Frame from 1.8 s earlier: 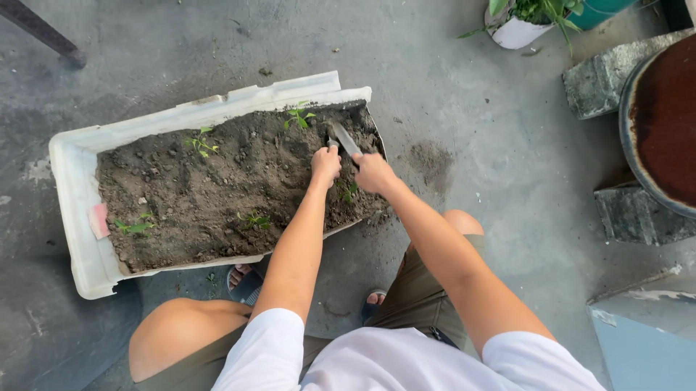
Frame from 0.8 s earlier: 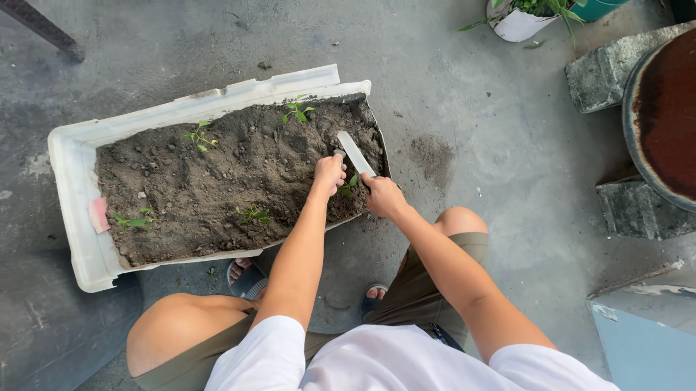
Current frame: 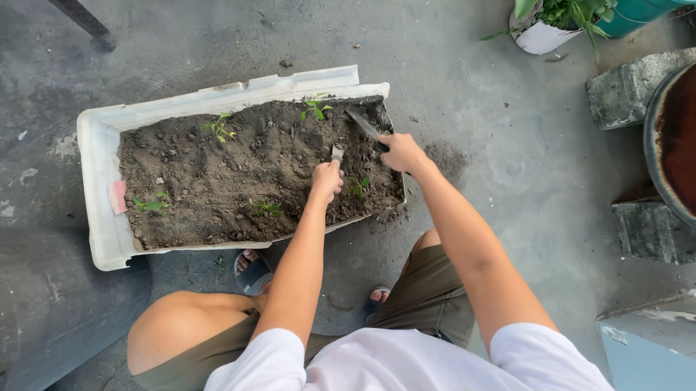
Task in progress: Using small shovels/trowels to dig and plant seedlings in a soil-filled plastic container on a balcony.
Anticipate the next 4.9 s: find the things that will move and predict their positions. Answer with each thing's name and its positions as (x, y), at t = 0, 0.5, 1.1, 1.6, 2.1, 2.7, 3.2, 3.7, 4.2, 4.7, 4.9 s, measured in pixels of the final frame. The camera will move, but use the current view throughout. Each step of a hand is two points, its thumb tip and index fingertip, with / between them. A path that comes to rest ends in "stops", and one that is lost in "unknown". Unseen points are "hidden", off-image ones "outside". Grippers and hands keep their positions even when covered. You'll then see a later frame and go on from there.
small metal scraper trowel: (336, 157) (332, 150) (349, 163) (334, 151) (337, 152) (327, 158) (327, 152) (325, 137) (293, 126) (164, 221) (131, 203)
long knife with black handle: (370, 130) (363, 157) (393, 148) (391, 151) (378, 124) (378, 151) (357, 146) (352, 142) (319, 127) (182, 191) (177, 179)
left hand: (336, 163)/(341, 171) (333, 151)/(337, 163) (343, 170)/(340, 181) (330, 158)/(326, 166) (336, 159)/(332, 169) (324, 167)/(321, 174) (327, 161)/(330, 169) (326, 144)/(330, 154) (299, 135)/(309, 146) (179, 226)/(177, 233) (153, 211)/(154, 219)
right hand: (385, 160)/(378, 139) (382, 187)/(370, 168) (406, 181)/(400, 160) (404, 183)/(398, 164) (395, 148)/(387, 127) (396, 174)/(388, 156) (373, 169)/(363, 153) (374, 175)/(365, 150) (350, 162)/(335, 139) (232, 205)/(208, 191) (235, 196)/(205, 180)

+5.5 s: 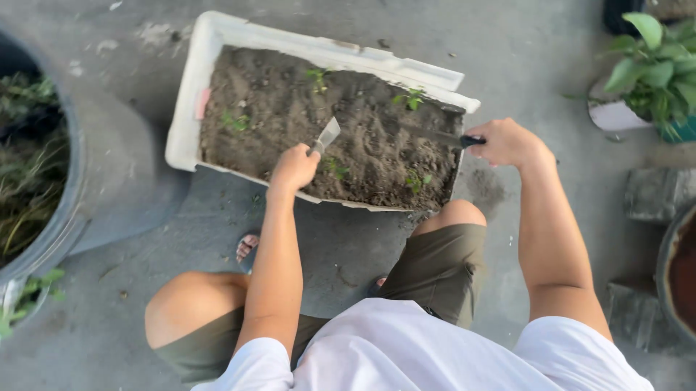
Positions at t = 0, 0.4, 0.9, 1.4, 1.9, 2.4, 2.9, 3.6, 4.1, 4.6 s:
small metal scraper trowel: (323, 141) (358, 154) (366, 163) (341, 179) (341, 186) (333, 179) (326, 181) (333, 182) (342, 186) (349, 170)
long knife with black handle: (440, 137) (434, 158) (417, 138) (410, 153) (394, 157) (389, 201) (387, 192) (386, 188) (407, 159) (407, 156)
left hand: (317, 152)/(311, 152) (358, 167)/(349, 168) (364, 170)/(355, 170) (338, 190)/(328, 190) (336, 194)/(328, 195) (325, 193)/(323, 192) (319, 190)/(312, 196) (331, 193)/(323, 195) (339, 195)/(329, 194) (346, 179)/(342, 185)
right hand: (466, 152)/(462, 135) (455, 174)/(451, 170) (435, 153)/(431, 145) (436, 169)/(431, 162) (413, 175)/(408, 162) (408, 220)/(404, 208) (407, 212)/(412, 209) (417, 200)/(403, 190) (432, 176)/(429, 171) (426, 177)/(423, 165)

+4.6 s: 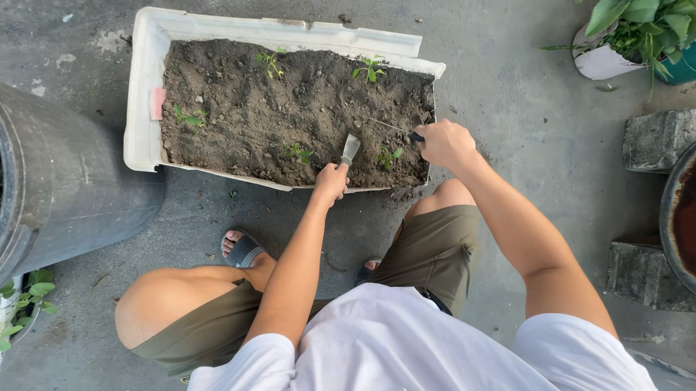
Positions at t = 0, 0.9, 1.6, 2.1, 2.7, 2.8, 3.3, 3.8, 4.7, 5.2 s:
small metal scraper trowel: (347, 155) (218, 95) (160, 100) (339, 115) (297, 106) (298, 104) (303, 103) (236, 91) (155, 166) (263, 141)
long knife with black handle: (399, 129) (235, 74) (211, 78) (378, 102) (336, 76) (321, 68) (310, 84) (233, 89) (184, 132) (298, 108)
left hand: (345, 165)/(343, 173) (232, 111)/(243, 115) (180, 119)/(178, 117) (340, 131)/(329, 128) (304, 114)/(311, 125) (306, 108)/(310, 117) (311, 99)/(318, 108) (250, 99)/(258, 101) (160, 181)/(164, 186) (269, 151)/(257, 146)
right hand: (423, 146)/(418, 135) (290, 101)/(273, 75) (256, 92)/(236, 73) (422, 112)/(394, 106) (366, 94)/(357, 75) (350, 87)/(341, 67) (341, 97)/(328, 81) (283, 113)/(263, 93) (232, 138)/(206, 126) (329, 114)/(310, 108)

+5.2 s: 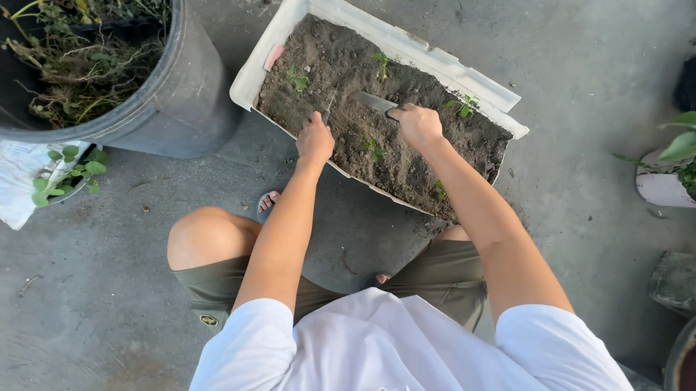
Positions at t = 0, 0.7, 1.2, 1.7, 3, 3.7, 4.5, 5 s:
small metal scraper trowel: (325, 115) (329, 127) (325, 124) (315, 121) (317, 130) stops
long knife with black handle: (382, 105) (372, 108) (381, 91) (365, 75) (375, 102) (386, 116) (338, 132) (355, 128)
left hand: (327, 128)/(316, 117) (325, 143)/(315, 127) (325, 138)/(313, 129) (321, 134)/(308, 131) (317, 144)/(305, 136) (309, 140)/(301, 132) (320, 139)/(319, 144) (320, 137)/(320, 148)
right hand: (408, 126)/(392, 111) (383, 128)/(372, 113) (406, 121)/(393, 107) (387, 106)/(377, 91) (404, 133)/(394, 119) (413, 141)/(398, 127) (353, 174)/(348, 147) (381, 166)/(372, 141)

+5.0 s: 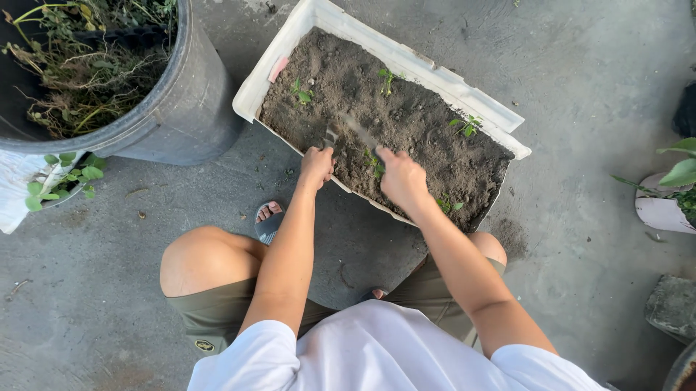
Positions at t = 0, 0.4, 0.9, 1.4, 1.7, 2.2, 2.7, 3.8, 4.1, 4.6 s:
small metal scraper trowel: (328, 140) (335, 137) (340, 135) (349, 136) (349, 139) (315, 139) (318, 155) (314, 142) (328, 163) (322, 144)
long knife with black handle: (367, 139) (358, 139) (381, 142) (373, 141) (374, 151) (383, 143) (379, 138) (415, 143) (418, 164) (385, 141)
left hand: (330, 148)/(331, 159) (338, 145)/(339, 156) (340, 143)/(339, 154) (350, 144)/(349, 153) (348, 145)/(347, 155) (312, 155)/(303, 144) (315, 168)/(303, 164) (303, 152)/(300, 143) (316, 170)/(314, 162) (321, 157)/(312, 149)
right hand: (394, 176)/(384, 151) (373, 177)/(372, 152) (413, 180)/(401, 154) (390, 182)/(385, 157) (390, 186)/(384, 163) (415, 170)/(394, 146) (413, 171)/(393, 150) (450, 180)/(428, 156) (452, 195)/(429, 176) (422, 170)/(401, 151)

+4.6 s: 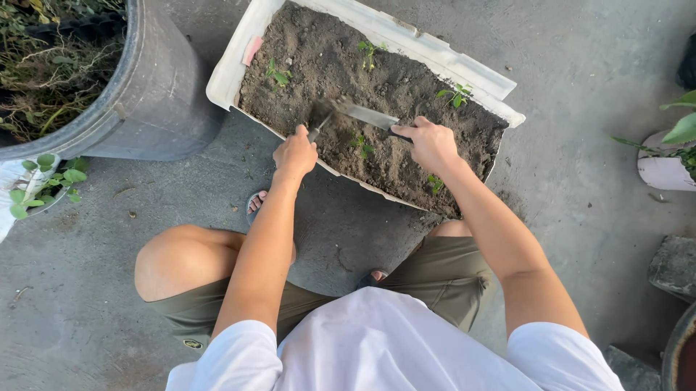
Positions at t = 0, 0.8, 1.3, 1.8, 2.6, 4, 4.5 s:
small metal scraper trowel: (314, 131) (330, 148) (319, 136) (333, 108) (355, 175) (351, 161) (340, 155)
long knife with black handle: (377, 119) (369, 126) (385, 117) (416, 126) (406, 140) (412, 151) (394, 170)
left hand: (315, 145)/(305, 138) (325, 155)/(327, 165) (314, 143)/(311, 159) (327, 122)/(315, 117) (355, 183)/(345, 173) (348, 184)/(346, 165) (339, 179)/(333, 161)
right hand: (419, 144)/(395, 128) (401, 150)/(382, 127) (412, 150)/(400, 121) (448, 158)/(433, 130) (422, 173)/(419, 152) (431, 181)/(420, 162) (405, 193)/(398, 176)

